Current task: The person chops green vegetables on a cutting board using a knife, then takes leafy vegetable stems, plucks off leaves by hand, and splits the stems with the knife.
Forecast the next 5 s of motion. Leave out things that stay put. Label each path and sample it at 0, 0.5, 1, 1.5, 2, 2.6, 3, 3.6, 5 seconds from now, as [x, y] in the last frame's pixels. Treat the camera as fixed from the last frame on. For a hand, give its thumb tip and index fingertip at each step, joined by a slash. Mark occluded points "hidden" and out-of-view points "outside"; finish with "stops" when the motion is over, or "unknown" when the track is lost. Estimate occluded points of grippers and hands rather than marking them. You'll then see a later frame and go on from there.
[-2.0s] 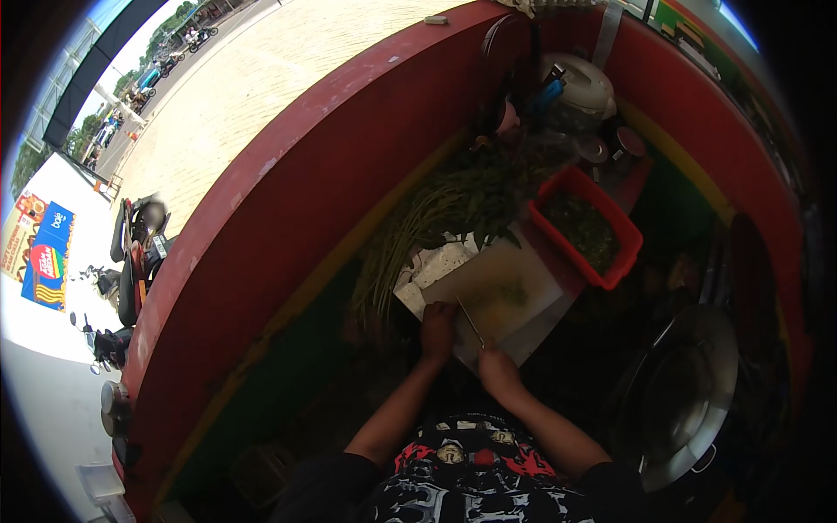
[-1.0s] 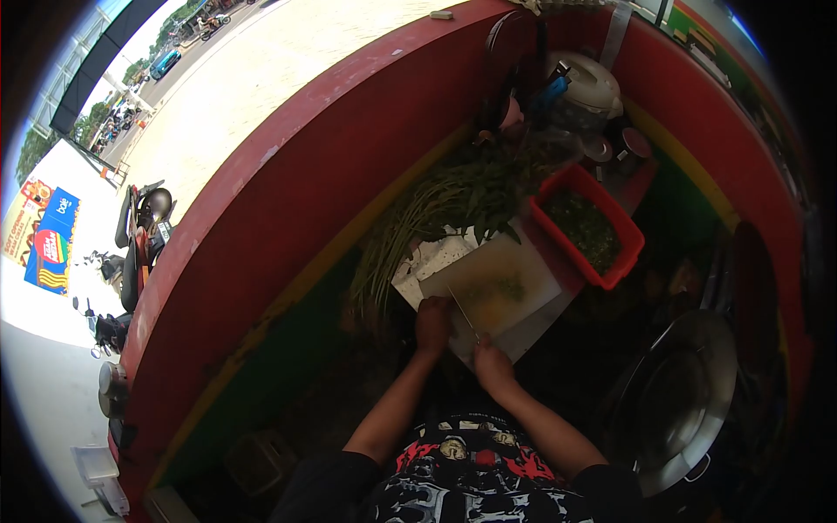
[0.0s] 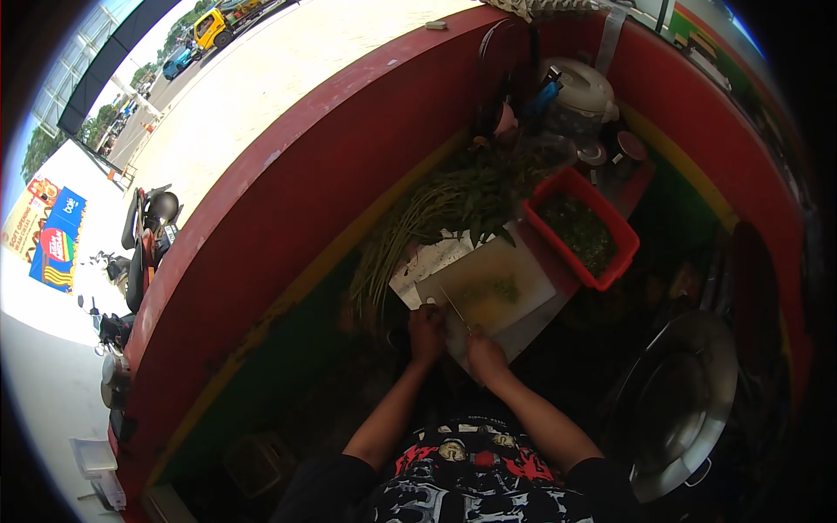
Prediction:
kitchen knife: [455, 310] [464, 306] [468, 301] [470, 306] [482, 317] [484, 323] [499, 319] [495, 331] [614, 239]
white cutting board: [488, 288] [488, 288] [488, 288] [488, 288] [488, 288] [486, 292] [481, 303] [470, 312] [545, 244]
small pile of chopped greens: [504, 290] [504, 290] [504, 290] [504, 290] [504, 290] [504, 290] [498, 298] [490, 306] hidden
left hand: [439, 323]/[447, 302] [439, 323]/[446, 301] [452, 319]/[460, 297] [455, 325]/[465, 300] [461, 315]/[465, 300] [440, 317]/[414, 304] [441, 335]/[435, 335] [428, 330]/[426, 333] [503, 247]/[498, 255]
right hand: [467, 335]/[475, 333] [472, 331]/[481, 328] [476, 329]/[485, 326] [479, 334]/[487, 333] [493, 341]/[500, 348] [499, 343]/[505, 350] [510, 343]/[515, 350] [511, 354]/[519, 358] [614, 256]/[615, 270]

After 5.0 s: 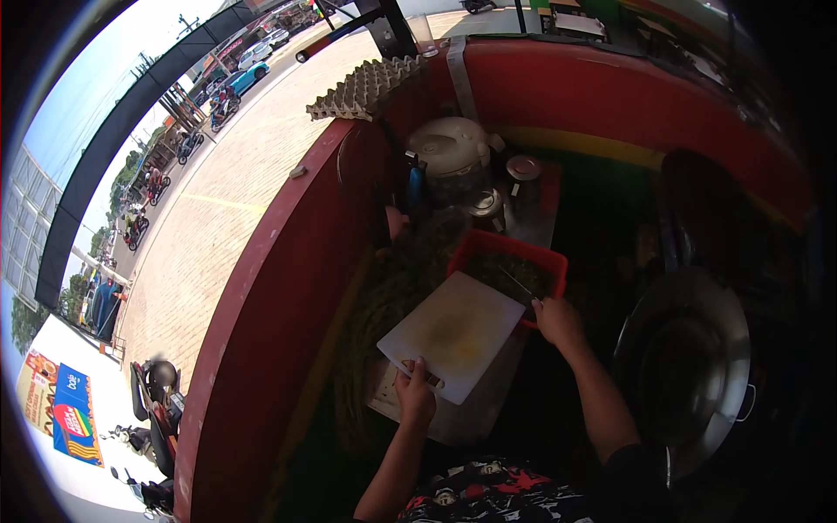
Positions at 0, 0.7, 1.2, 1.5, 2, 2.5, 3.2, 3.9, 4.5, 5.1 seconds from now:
kitchen knife: [523, 288] [493, 369] [471, 418] [450, 416] [438, 406] [445, 386] [428, 388] stops
white cutting board: [452, 335] [439, 409] [453, 393] [444, 394] stops
long leafy vegetable stem: hidden hidden hidden hidden hidden hidden [404, 373] [383, 347] [353, 396] [336, 403]
left hand: [419, 353]/[417, 361] [402, 433]/[403, 436] [418, 427]/[418, 423] [383, 424]/[382, 419] [355, 409]/[351, 397] [355, 402]/[349, 392] [395, 423]/[397, 409] [365, 384]/[362, 373] [341, 381]/[351, 368] [330, 399]/[333, 384]
right hand: [535, 299]/[545, 307] [522, 369]/[529, 370] [493, 426]/[505, 423] [481, 433]/[490, 426] [468, 428]/[476, 422] [475, 407]/[480, 393] [392, 381]/[395, 381] [390, 354]/[376, 363] [363, 415]/[363, 419] [383, 408]/[381, 405]

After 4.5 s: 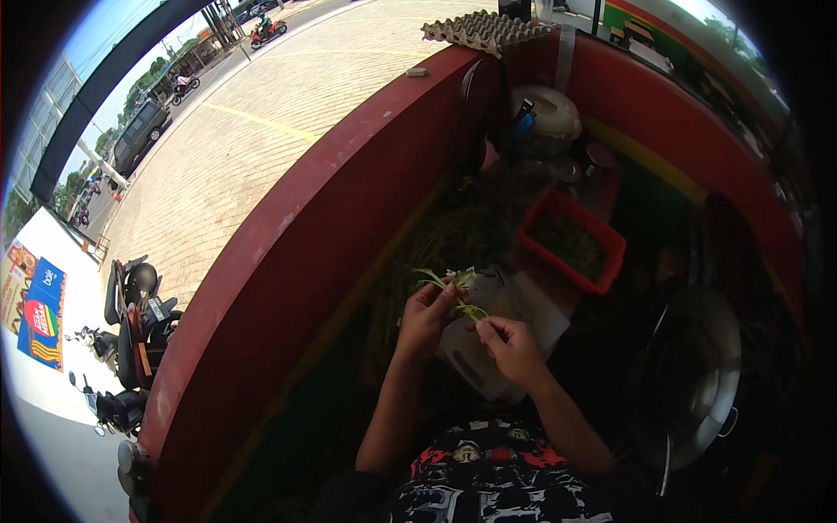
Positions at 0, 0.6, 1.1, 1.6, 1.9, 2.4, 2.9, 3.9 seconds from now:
kitchen knife: [518, 309] [518, 309] [518, 309] [518, 309] [518, 309] [518, 309] [518, 309] [525, 368]
long leafy vegetable stem: [460, 302] [434, 309] [394, 325] [401, 326] [395, 331] [355, 335] [359, 347] [398, 386]
left hand: [449, 283]/[455, 274] [438, 300]/[436, 285] [388, 309]/[386, 290] [402, 316]/[405, 295] [392, 320]/[396, 296] [352, 323]/[352, 295] [349, 346]/[340, 314] [399, 384]/[398, 377]
right hand: [477, 323]/[467, 331] [489, 322]/[482, 320] [545, 304]/[548, 304] [465, 342]/[456, 334] [445, 367]/[437, 366] [482, 340]/[482, 341] [531, 217]/[544, 196] [531, 390]/[540, 396]

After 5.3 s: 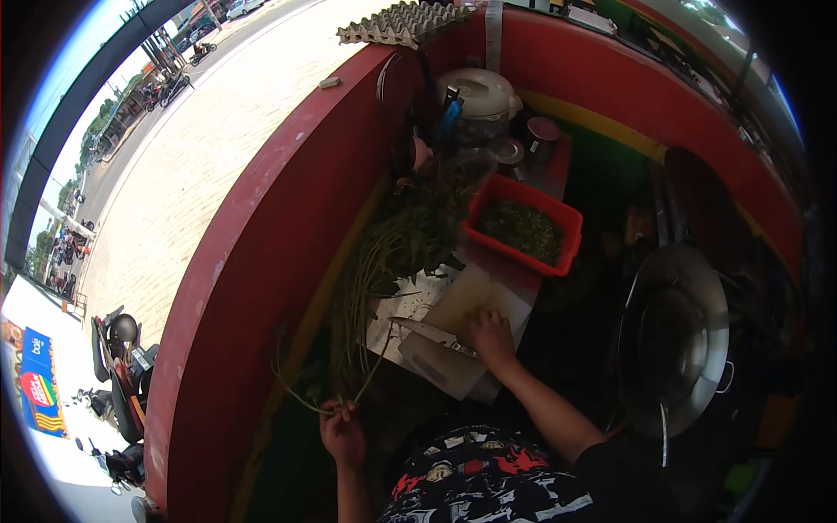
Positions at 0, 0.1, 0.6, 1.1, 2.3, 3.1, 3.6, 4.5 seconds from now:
long leafy vegetable stem: [330, 412] [330, 411] [341, 404] [346, 392] [368, 359] [388, 376] [428, 375] [417, 359]
left hand: [341, 412]/[334, 400] [341, 412]/[335, 400] [347, 404]/[339, 391] [348, 392]/[341, 378] [370, 368]/[386, 344] [396, 384]/[408, 378] [423, 382]/[439, 382] [416, 364]/[416, 355]
right hand: [477, 326]/[477, 313] [480, 316]/[474, 306] [487, 262]/[491, 256] [480, 260]/[477, 252] [389, 373]/[386, 371] [485, 293]/[490, 291] [434, 358]/[420, 360] [423, 376]/[424, 367]

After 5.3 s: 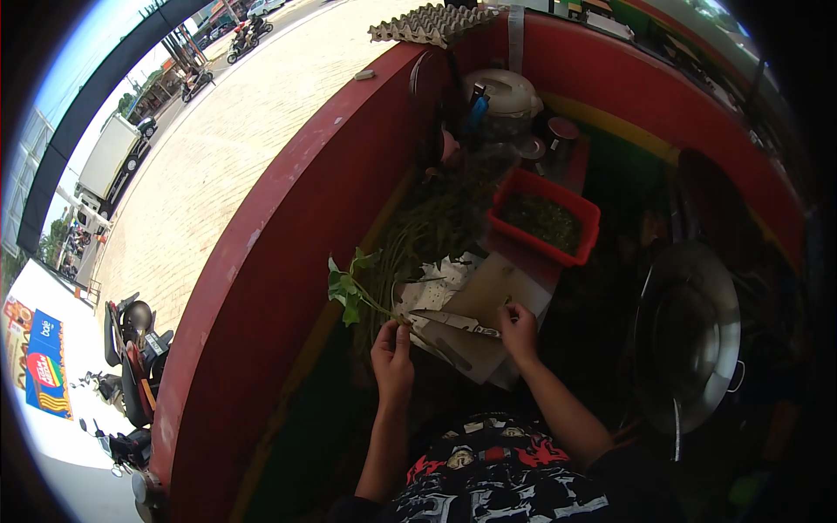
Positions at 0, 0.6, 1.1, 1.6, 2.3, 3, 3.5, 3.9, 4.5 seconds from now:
long leafy vegetable stem: [396, 319] [424, 326] [431, 330] [386, 322] [435, 343] [438, 342] [412, 348] [450, 348] [470, 351]
left hand: [402, 322]/[409, 317] [425, 325]/[433, 320] [428, 324]/[436, 321] [386, 322]/[391, 320] [433, 344]/[431, 328] [436, 341]/[438, 338] [415, 345]/[412, 339] [452, 351]/[450, 345] [473, 359]/[474, 349]
right hand: [501, 305]/[502, 308] [458, 335]/[453, 346] [449, 348]/[447, 346] [477, 338]/[476, 345] [444, 326]/[438, 330] [449, 349]/[454, 344] [483, 291]/[488, 290] [458, 329]/[462, 336] [475, 319]/[474, 324]

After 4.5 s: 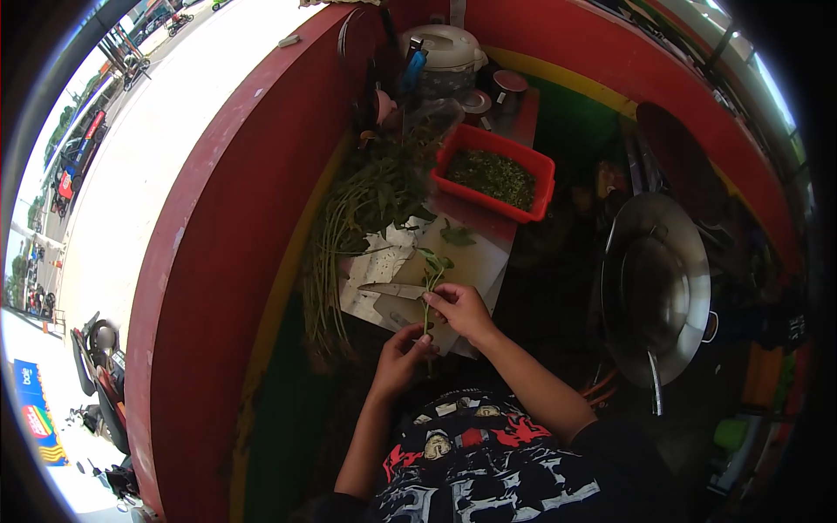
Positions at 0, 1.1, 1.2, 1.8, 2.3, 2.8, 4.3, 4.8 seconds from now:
long leafy vegetable stem: [426, 327] [412, 325] [412, 323] [409, 325] [411, 298] [444, 254] [386, 325] hidden
small leafy sprig: hidden hidden hidden hidden [491, 291] [508, 277] [455, 234] [459, 234]
left hand: [430, 335]/[430, 324] [407, 328]/[408, 318] [409, 329]/[407, 318] [401, 318]/[408, 316] [411, 280]/[417, 282] [454, 244]/[452, 238] [392, 318]/[400, 314] [364, 322]/[381, 320]
right hand: [427, 291]/[428, 296] [419, 303]/[416, 307] [420, 301]/[417, 306] [410, 314]/[412, 319] [467, 308]/[470, 311] [486, 291]/[482, 291] [473, 236]/[470, 228] [443, 306]/[446, 292]

